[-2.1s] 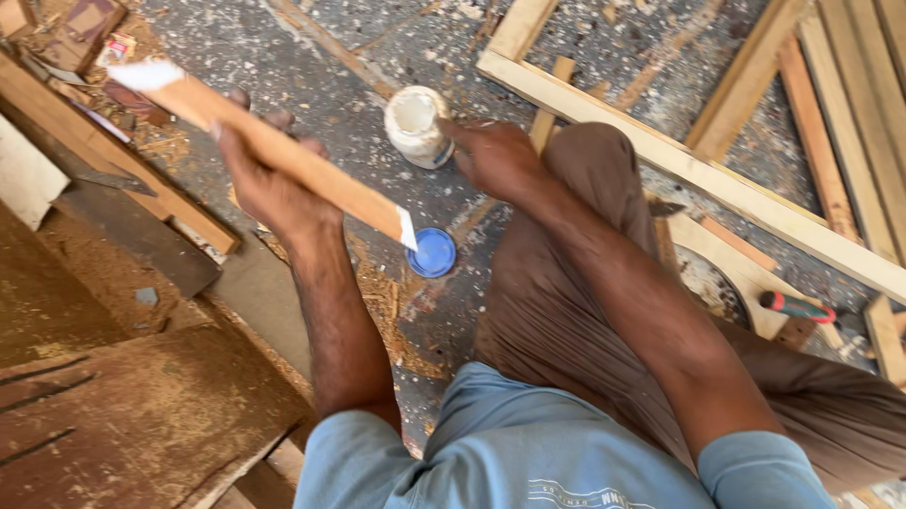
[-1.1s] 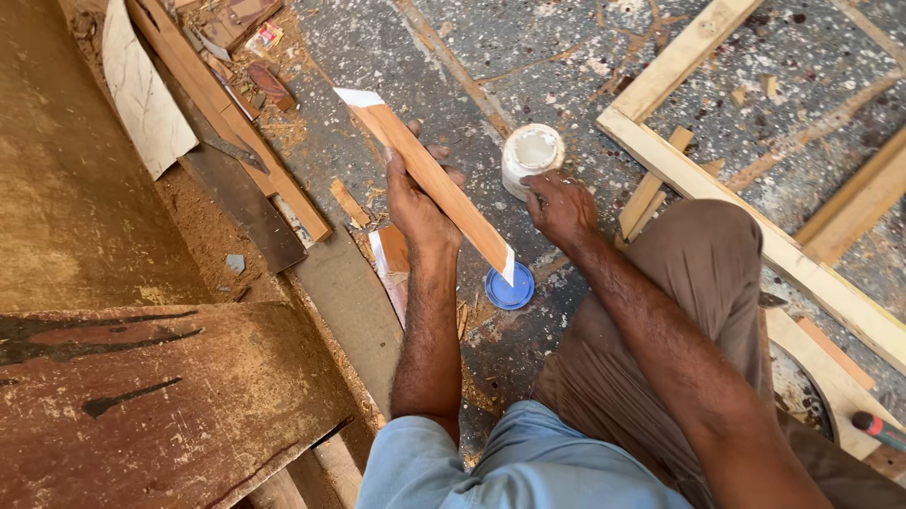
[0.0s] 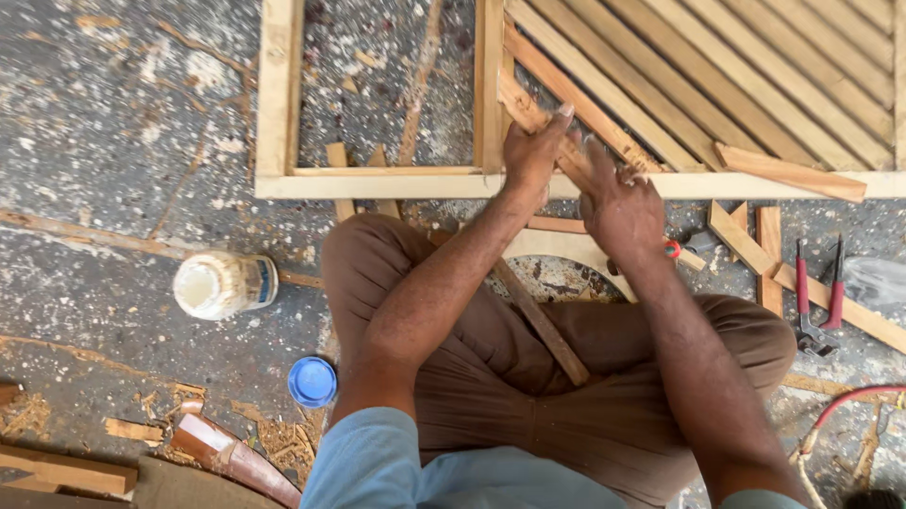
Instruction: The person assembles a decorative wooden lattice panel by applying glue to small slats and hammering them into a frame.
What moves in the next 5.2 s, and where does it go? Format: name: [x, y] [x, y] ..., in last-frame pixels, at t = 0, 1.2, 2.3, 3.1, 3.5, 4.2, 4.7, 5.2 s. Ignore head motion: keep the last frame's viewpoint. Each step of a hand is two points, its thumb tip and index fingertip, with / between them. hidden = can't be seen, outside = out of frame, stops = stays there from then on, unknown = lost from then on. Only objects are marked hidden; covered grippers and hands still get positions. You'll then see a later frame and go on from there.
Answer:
short mitred reddish wooden slat: [555, 139] [561, 113] [557, 127] [569, 128] [563, 120] [542, 106] [534, 101] [529, 101]
small mitred wooden spacer block: [740, 239] [740, 239] [740, 239] [739, 230] [748, 225] [546, 28] [517, 34] [511, 40]
left hand: [564, 117]/[559, 117] [553, 125]/[550, 123] [544, 129]/[541, 128] [597, 165]/[593, 133] [598, 168]/[593, 134] [591, 158]/[578, 125] [588, 158]/[578, 122] [587, 160]/[572, 121]
right hand: [589, 196]/[599, 141] [610, 139]/[624, 97] [685, 129]/[688, 110] [742, 228]/[745, 222] [744, 242]/[769, 234] [546, 38]/[557, 37] [514, 43]/[527, 51] [508, 49]/[514, 40]

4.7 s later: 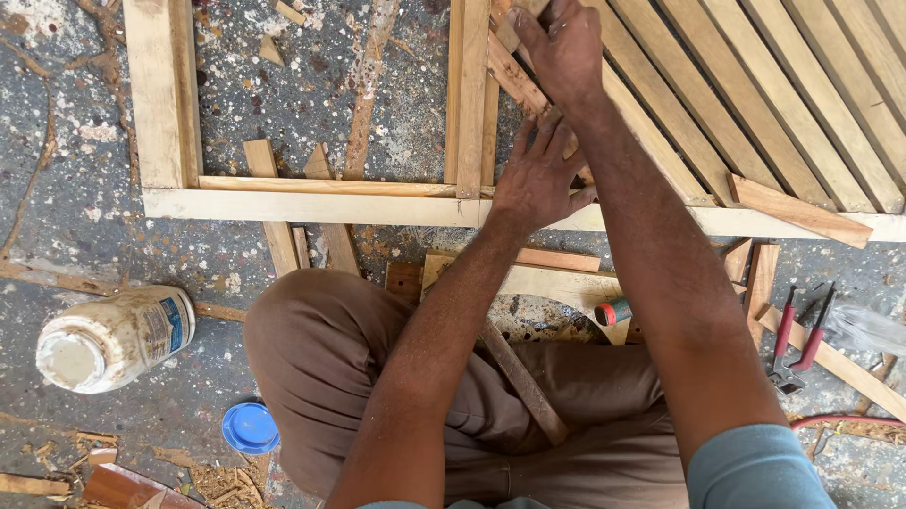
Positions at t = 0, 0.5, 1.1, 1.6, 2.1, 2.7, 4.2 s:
short mitred reddish wooden slat: [535, 103] [529, 100] [528, 105] [551, 117] [560, 127] stops
small mitred wooden spacer block: [527, 17] [517, 22] [509, 29] [600, 107] [694, 188] [668, 196] [655, 198]
right hand: [516, 16]/[532, 28] [506, 21]/[516, 8] [507, 41]/[521, 19] unknown

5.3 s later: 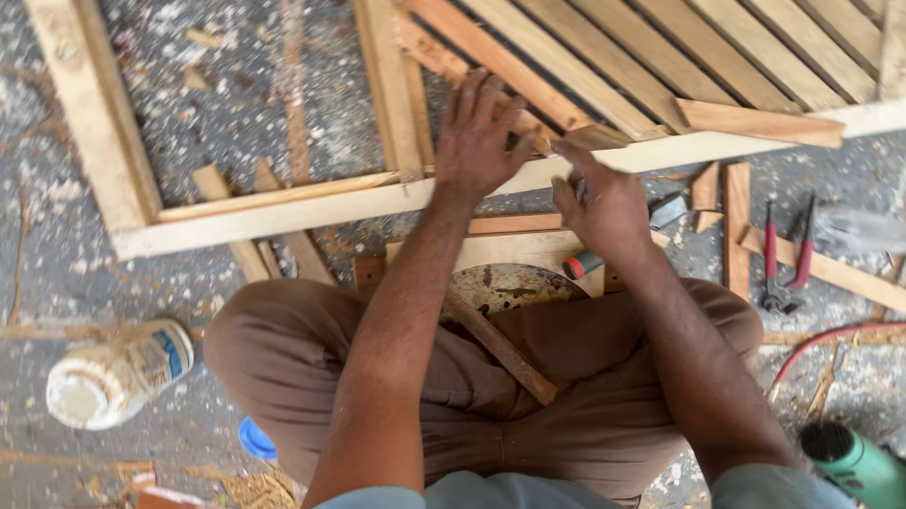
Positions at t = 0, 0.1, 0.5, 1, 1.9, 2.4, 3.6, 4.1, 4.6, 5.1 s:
short mitred reddish wooden slat: [471, 81] [459, 69] [436, 60] [427, 51] [473, 80] [482, 83] stops
small mitred wooden spacer block: [595, 137] [595, 137] [595, 137] [595, 137] [590, 132] [760, 193] [690, 243] stops
wooden lattice panel frame: [474, 49] [474, 49] [474, 49] [474, 49] [474, 49] [474, 49] [458, 65] [474, 53] stops
small rectangular reddish wood strip: [515, 223] [515, 223] [515, 223] [515, 223] [515, 223] [515, 223] [494, 241] [512, 204] [561, 198] [564, 198]
left hand: [532, 136]/[513, 93] [531, 136]/[509, 92] [518, 133]/[501, 84] [520, 134]/[495, 90] [527, 132]/[510, 94] [528, 136]/[515, 97] [364, 247]/[361, 179] [369, 238]/[363, 165] [369, 236]/[361, 161] [374, 233]/[367, 150]
right hand: [558, 173]/[555, 135] [519, 134]/[509, 98] [416, 33]/[383, 2] [418, 33]/[384, 7] [582, 149]/[612, 88] [756, 207]/[798, 166] [520, 247]/[522, 220] [537, 221]/[543, 202] [564, 218]/[580, 199] [566, 216]/[583, 196]

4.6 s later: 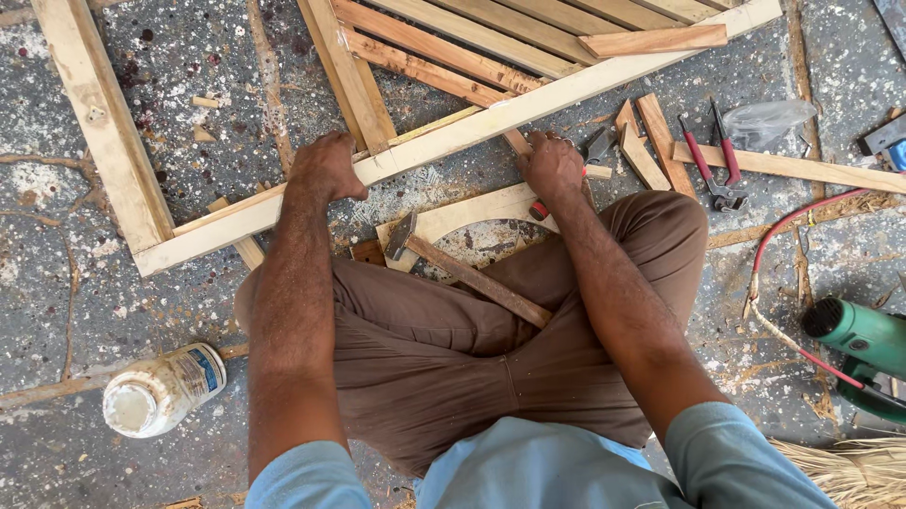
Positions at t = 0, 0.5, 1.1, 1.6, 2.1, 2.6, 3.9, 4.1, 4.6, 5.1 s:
small rectangular reddish wood strip: [517, 141] [519, 141] [532, 121] stops
clear plastic bag of nails: [764, 122] [764, 122] [764, 122] [764, 122] [763, 110] [779, 90] [794, 111] [809, 115] [798, 118] [798, 118]
few small nails: hidden hidden hidden hidden hidden hidden [710, 91] [696, 106] [701, 87] [705, 110]
left hand: [362, 205]/[344, 148] [366, 204]/[347, 141] [384, 177]/[358, 132] [385, 140]/[359, 111] [457, 110]/[456, 90] [772, 101]/[788, 93] [715, 96]/[710, 95] [699, 105]/[700, 98] [706, 93]/[706, 88] [700, 116]/[705, 108]
right hand: [524, 156]/[533, 138] [526, 155]/[536, 135] [645, 136]/[657, 115] [689, 192]/[730, 159] [793, 111]/[837, 106] [791, 103]/[844, 90] [863, 103]/[885, 101] [865, 118]/[891, 112] [719, 225]/[732, 208] [711, 227]/[725, 207]

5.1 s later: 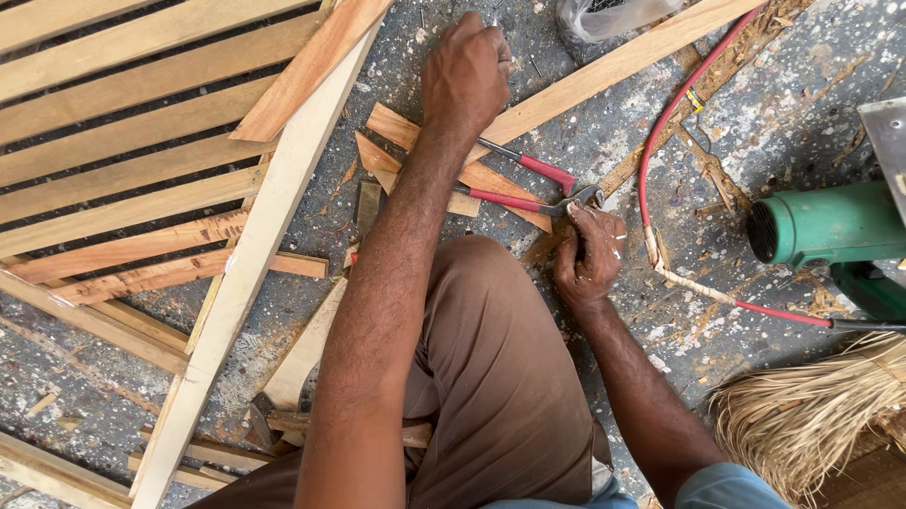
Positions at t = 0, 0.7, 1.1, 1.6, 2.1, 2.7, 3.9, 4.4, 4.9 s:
wooden-handled hammer: [294, 421] [294, 421] [319, 418] [353, 350] [359, 306] [358, 303] [361, 299] [329, 300] [171, 258]
few small nails: [503, 59] [135, 284] [152, 258] [218, 237] [234, 230] stops
left hand: [502, 70]/[499, 60] [153, 275]/[140, 268] [168, 254]/[160, 256] [217, 229]/[205, 232] [239, 224]/[229, 223] [240, 224]/[230, 224] [240, 222]/[231, 221] [240, 221]/[231, 222] [244, 221]/[223, 219]
right hand: [577, 228]/[574, 208] [489, 257]/[482, 244] [344, 425]/[319, 376] [390, 377]/[380, 324] [384, 339]/[390, 282] [380, 334]/[389, 275] [384, 332]/[390, 271] [364, 330]/[363, 267] [286, 262]/[237, 219]

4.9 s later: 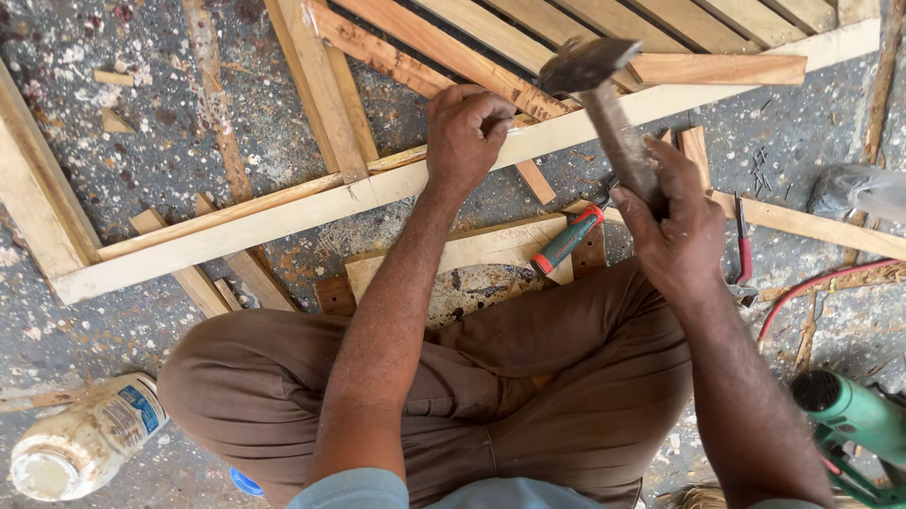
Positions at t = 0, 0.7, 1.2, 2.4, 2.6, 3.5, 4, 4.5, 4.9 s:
wooden-handled hammer: [616, 130] [577, 127] [604, 108] [620, 128] [613, 133] [610, 130] [572, 134] [571, 122] [538, 123]
left hand: [510, 122]/[508, 108] [508, 118]/[495, 82] [507, 112]/[499, 87] [482, 145]/[495, 114] [475, 137]/[494, 109] [480, 138]/[493, 113] [477, 127]/[491, 107] [471, 120]/[491, 102] [476, 113]/[490, 98]
right hand: [619, 194]/[659, 142] [589, 182]/[594, 143] [605, 172]/[626, 119] [611, 181]/[635, 134] [607, 182]/[629, 135] [608, 181]/[632, 134] [590, 183]/[596, 140] [582, 170]/[585, 139] [573, 163]/[570, 134]

